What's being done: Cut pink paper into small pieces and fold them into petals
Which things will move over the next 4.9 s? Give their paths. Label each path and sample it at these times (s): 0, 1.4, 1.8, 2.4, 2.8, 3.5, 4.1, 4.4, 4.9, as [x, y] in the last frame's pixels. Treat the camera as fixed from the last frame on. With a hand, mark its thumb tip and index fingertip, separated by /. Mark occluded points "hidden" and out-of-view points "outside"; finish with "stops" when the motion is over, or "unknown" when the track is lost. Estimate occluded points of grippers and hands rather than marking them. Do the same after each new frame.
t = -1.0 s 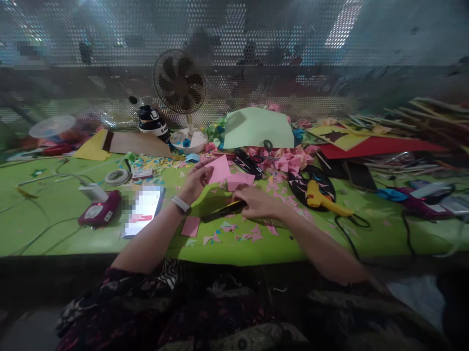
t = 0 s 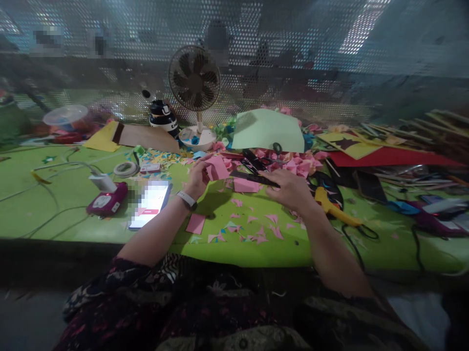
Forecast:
pink paper sheet: [218, 168] [219, 168] [219, 168] [219, 168] [220, 167] [228, 171] stops
left hand: [210, 163]/[211, 156] [212, 165]/[212, 156] [212, 165]/[212, 156] [212, 165]/[212, 156] [212, 165]/[212, 156] [225, 168]/[222, 161] [228, 167]/[225, 170] [227, 165]/[225, 167] [225, 164]/[223, 167]
right hand: [266, 185]/[258, 172] [267, 184]/[259, 171] [268, 185]/[259, 171] [268, 184]/[259, 171] [269, 184]/[260, 171] [263, 186]/[254, 174] [261, 189]/[250, 176] [262, 188]/[253, 177] [259, 189]/[249, 178]

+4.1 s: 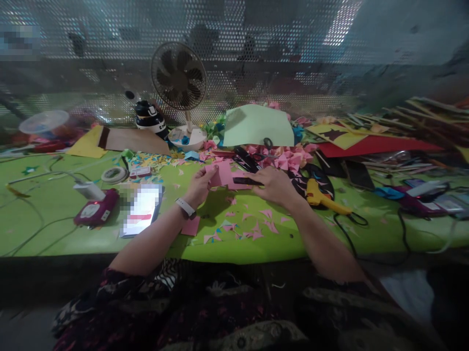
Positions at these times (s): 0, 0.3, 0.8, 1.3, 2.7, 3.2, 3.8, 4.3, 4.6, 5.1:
yellow utility knife: [252, 181] [252, 181] [251, 182] [245, 184] [251, 205] stops
pink paper sheet: [220, 174] [220, 172] [220, 171] [222, 171] [237, 174] [239, 181] stops
small folded pink paper square: [190, 226] [190, 226] [190, 226] [190, 226] [190, 226] [190, 226] [189, 217] [200, 180] stops
pink folded paper petals: hidden hidden hidden hidden hidden hidden hidden hidden [221, 163] [243, 157]
left hand: [219, 166]/[217, 169] [218, 164]/[217, 166] [216, 163]/[214, 166] [217, 164]/[215, 166] [216, 164]/[214, 161] [195, 156]/[193, 153] [192, 153]/[191, 148] [202, 148]/[199, 145] [219, 166]/[219, 160] [235, 163]/[239, 156]
right hand: [254, 185]/[243, 173] [255, 184]/[245, 174] [252, 185]/[241, 175] [248, 188]/[238, 177] [240, 175]/[246, 182] [218, 206]/[219, 206] [197, 220]/[195, 213] [219, 171]/[219, 167] [246, 173]/[244, 173] [257, 167]/[254, 162]

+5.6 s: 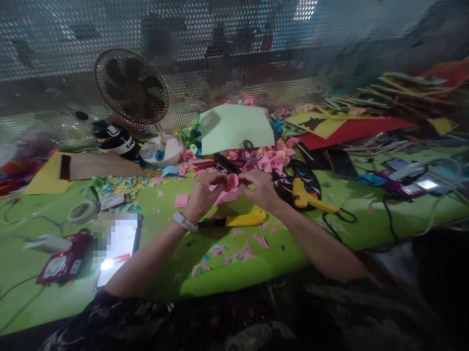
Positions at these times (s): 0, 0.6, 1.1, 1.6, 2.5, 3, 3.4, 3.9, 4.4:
black scissors: [248, 146] [248, 146] [248, 146] [248, 146] [244, 146] [252, 136] [208, 173] [204, 176] [202, 183]
small folded pink paper square: [182, 200] [182, 200] [182, 200] [184, 201] [188, 203] [192, 203] [197, 202] [198, 207] [196, 213]
pink folded paper petals: [232, 181] [222, 192] [209, 171] hidden hidden hidden hidden hidden hidden
left hand: [226, 185]/[231, 179] [215, 199]/[218, 199] [214, 214]/[215, 218] [187, 200]/[188, 196] [191, 197]/[186, 185] unknown
right hand: [240, 184]/[233, 183] [230, 195]/[225, 189] [216, 173]/[210, 166] [256, 159]/[254, 158] [244, 153]/[246, 148] [252, 140]/[249, 135] [219, 171]/[223, 166] [220, 175]/[227, 169] [216, 177]/[219, 170]

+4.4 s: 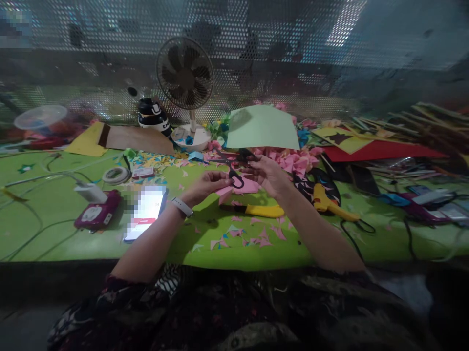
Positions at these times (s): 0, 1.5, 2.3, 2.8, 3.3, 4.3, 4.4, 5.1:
black scissors: [236, 166] [245, 166] [219, 180] [215, 180] [232, 197] [232, 198] [230, 192] [238, 174]
pink paper sheet: [246, 185] [246, 185] [246, 185] [345, 171] [244, 183] [243, 185] [243, 185] hidden
small folded pink paper square: [225, 192] [226, 188] [207, 189] [203, 187] [215, 194] [216, 196] [212, 194] [221, 186]
black stapler: [254, 163] [254, 163] [254, 163] [254, 163] [254, 163] [248, 168] [243, 163] [243, 163]
left hand: [233, 182]/[230, 183] [234, 178]/[232, 174] [226, 164]/[221, 176] [221, 162]/[218, 177] [233, 190]/[235, 185] [235, 183]/[238, 186] [232, 176]/[237, 179] unknown
right hand: [248, 163]/[250, 159] [232, 178]/[238, 168] [276, 178]/[269, 169] [334, 167]/[332, 173] [244, 174]/[246, 173] [252, 169]/[252, 170] [242, 178]/[240, 179] [226, 192]/[233, 182]

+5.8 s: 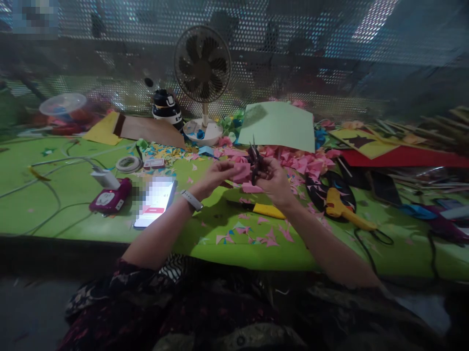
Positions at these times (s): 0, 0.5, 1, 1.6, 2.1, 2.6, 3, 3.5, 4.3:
black scissors: [255, 164] [256, 163] [254, 173] [251, 180] [249, 180] stops
small folded pink paper square: [241, 173] [242, 174] [228, 157] [224, 153] stops
left hand: [244, 164]/[240, 168] [250, 183]/[247, 179] [240, 162]/[236, 166] [235, 157]/[232, 161] [238, 159]/[233, 163] [239, 159]/[233, 162] [239, 158]/[233, 163] [231, 153]/[228, 159] [235, 154]/[230, 162]
right hand: [247, 176]/[256, 164] [250, 174]/[259, 162] [245, 178]/[253, 173] [239, 187]/[247, 181] [237, 186]/[244, 181] [236, 184]/[244, 183] [236, 185]/[245, 185] stops

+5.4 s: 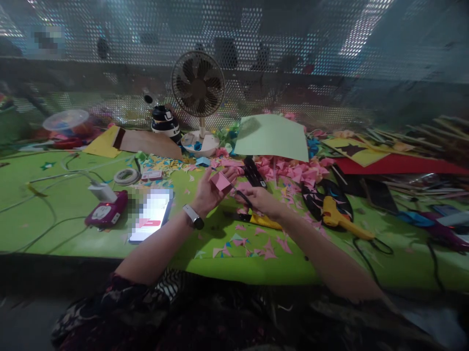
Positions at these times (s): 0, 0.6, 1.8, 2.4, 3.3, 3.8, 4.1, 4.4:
black scissors: [241, 195] [240, 198] [255, 186] [245, 187] [221, 194] [216, 198] stops
smartphone: [151, 214] [151, 214] [151, 214] [150, 219] [154, 182] stops
left hand: [218, 161]/[229, 168] [219, 172]/[227, 172] [219, 161]/[221, 165] [153, 249]/[159, 251] [202, 170]/[205, 175] [221, 169]/[225, 170] [222, 173]/[225, 174] [220, 175]/[221, 171]
right hand: [230, 198]/[241, 203] [227, 202]/[240, 205] [242, 183]/[251, 188] [233, 189]/[243, 192] [223, 199]/[228, 198] [221, 189]/[221, 190] [227, 178]/[231, 181] [228, 180]/[232, 184]

